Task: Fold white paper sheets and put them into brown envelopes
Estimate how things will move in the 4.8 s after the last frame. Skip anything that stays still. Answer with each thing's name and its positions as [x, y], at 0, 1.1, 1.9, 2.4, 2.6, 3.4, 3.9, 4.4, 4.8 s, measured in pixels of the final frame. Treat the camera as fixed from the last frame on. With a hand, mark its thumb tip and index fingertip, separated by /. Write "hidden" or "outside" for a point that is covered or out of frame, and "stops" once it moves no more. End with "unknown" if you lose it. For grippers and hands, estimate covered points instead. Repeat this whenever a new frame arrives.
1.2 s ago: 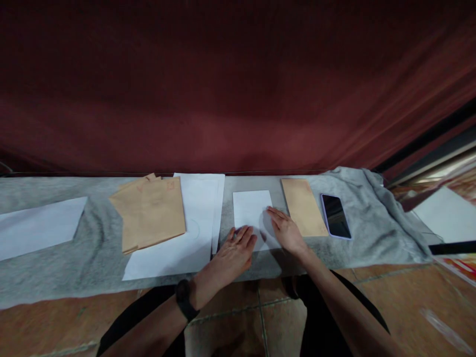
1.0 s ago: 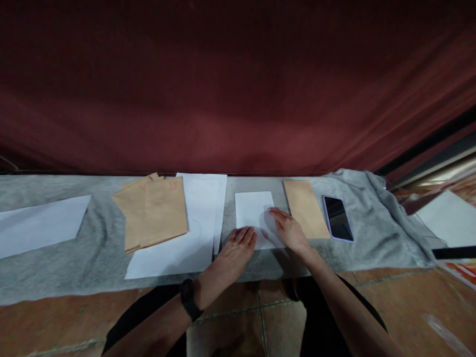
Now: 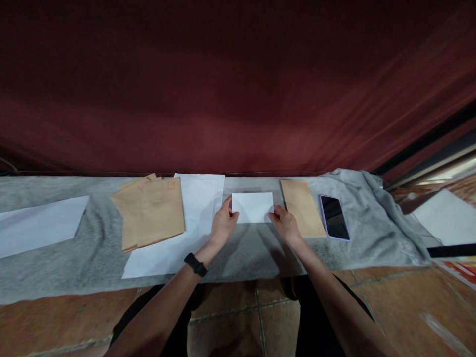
left hand: [236, 213]/[232, 198] [247, 219]/[244, 204] [246, 227]/[251, 215] [242, 212]/[245, 214] [239, 199]/[237, 197] [243, 220]/[244, 204] [245, 222]/[237, 205] [242, 209]/[241, 201] [242, 206]/[241, 209]
right hand: [270, 215]/[269, 213] [252, 217]/[254, 202] [258, 226]/[259, 210] [268, 214]/[263, 212] [272, 203]/[271, 208] [249, 221]/[251, 207] [258, 220]/[265, 205] [265, 211]/[262, 200] [242, 232]/[249, 210]

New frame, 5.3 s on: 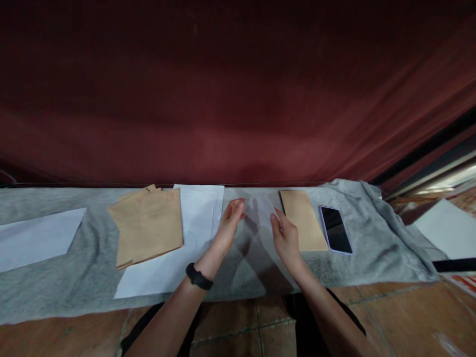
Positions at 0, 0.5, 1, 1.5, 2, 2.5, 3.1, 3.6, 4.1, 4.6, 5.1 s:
small white paper sheet: [262, 215] [254, 227] [250, 225] [253, 226] [253, 229] [252, 227] [251, 231] [254, 231] [255, 231] [263, 218] [254, 233]
left hand: [244, 205]/[245, 204] [239, 227]/[237, 205] [250, 235]/[252, 220] [251, 236]/[247, 218] [250, 235]/[241, 218] [261, 251]/[260, 231] [241, 227]/[241, 215] [242, 226]/[243, 219] [244, 220]/[242, 222] [253, 226]/[250, 212] [248, 229]/[249, 215]
right hand: [272, 219]/[266, 211] [272, 225]/[272, 215] [259, 227]/[256, 218] [257, 232]/[263, 217] [261, 239]/[271, 220] [266, 244]/[272, 225] [259, 244]/[266, 225] [267, 228]/[276, 211] [241, 263]/[249, 228] [278, 219]/[270, 216] [272, 230]/[275, 213]

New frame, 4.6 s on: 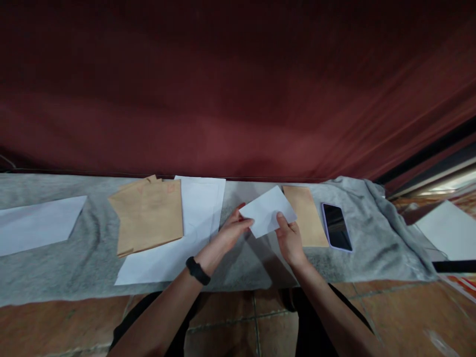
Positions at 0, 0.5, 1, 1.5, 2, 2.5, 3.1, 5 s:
small white paper sheet: [268, 210] [257, 226] [252, 227] [253, 233] stops
brown envelope: [160, 213] [160, 213] [160, 213] [159, 212] [163, 209] [226, 205] [229, 203] [249, 212]
left hand: [254, 220]/[251, 206] [248, 223]/[250, 209] [246, 228]/[240, 212] [166, 213]/[144, 205] [154, 196]/[148, 200] [213, 204]/[204, 207] [218, 206]/[213, 201] [243, 232]/[244, 198]
right hand: [280, 214]/[272, 210] [273, 224]/[276, 208] [273, 224]/[272, 211] [274, 225]/[273, 212] [267, 226]/[262, 213] [248, 225]/[245, 217] [256, 218]/[255, 215] unknown

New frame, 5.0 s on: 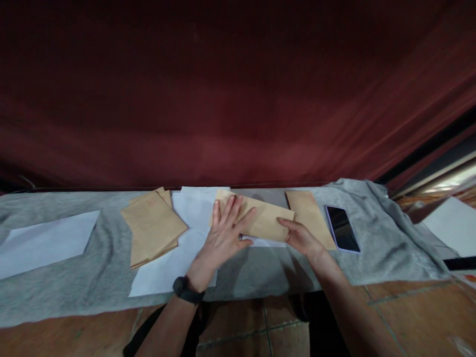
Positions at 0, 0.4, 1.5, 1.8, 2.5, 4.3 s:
small white paper sheet: [264, 243] [264, 243] [264, 243] [264, 243] [263, 231] [279, 218]
brown envelope: [255, 217] [253, 231] [255, 235] [242, 229] [222, 225] [244, 227]
left hand: [250, 237]/[250, 204] [251, 249]/[261, 217] [251, 253]/[261, 221] [242, 241]/[255, 213] [224, 239]/[231, 207] [246, 248]/[250, 209]

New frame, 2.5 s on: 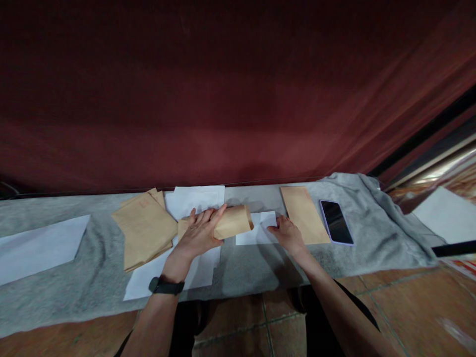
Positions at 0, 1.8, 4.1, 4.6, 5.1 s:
small white paper sheet: [258, 228] [271, 216] hidden hidden hidden
brown envelope: [216, 224] [238, 225] [244, 220] [253, 205] [248, 209]
left hand: [219, 238]/[225, 206] [242, 246]/[244, 207] [246, 237]/[253, 209] [243, 217]/[235, 212] [252, 226]/[249, 221]
right hand: [271, 227]/[275, 226] [272, 215]/[271, 223] [267, 218]/[265, 220] [275, 215]/[272, 211] [269, 229]/[265, 223]

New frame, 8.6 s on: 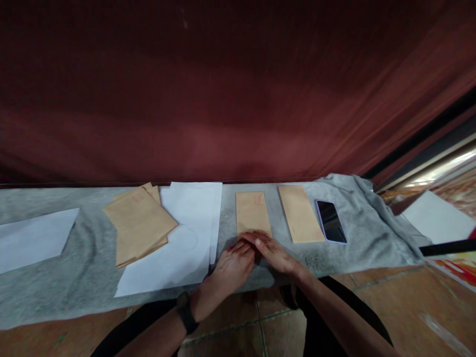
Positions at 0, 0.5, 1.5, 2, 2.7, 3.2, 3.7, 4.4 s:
left hand: [251, 258]/[256, 259] [255, 226]/[255, 210] [253, 252]/[260, 237] [245, 251]/[256, 236] [256, 243]/[259, 228] [270, 212]/[266, 198] [261, 247]/[263, 232] [247, 242]/[234, 216]
right hand: [256, 240]/[242, 236] [266, 238]/[261, 237] [263, 248]/[257, 250] [251, 277]/[247, 254] [262, 275]/[259, 250] [258, 275]/[256, 252] [259, 266]/[260, 245] [251, 255]/[266, 235]

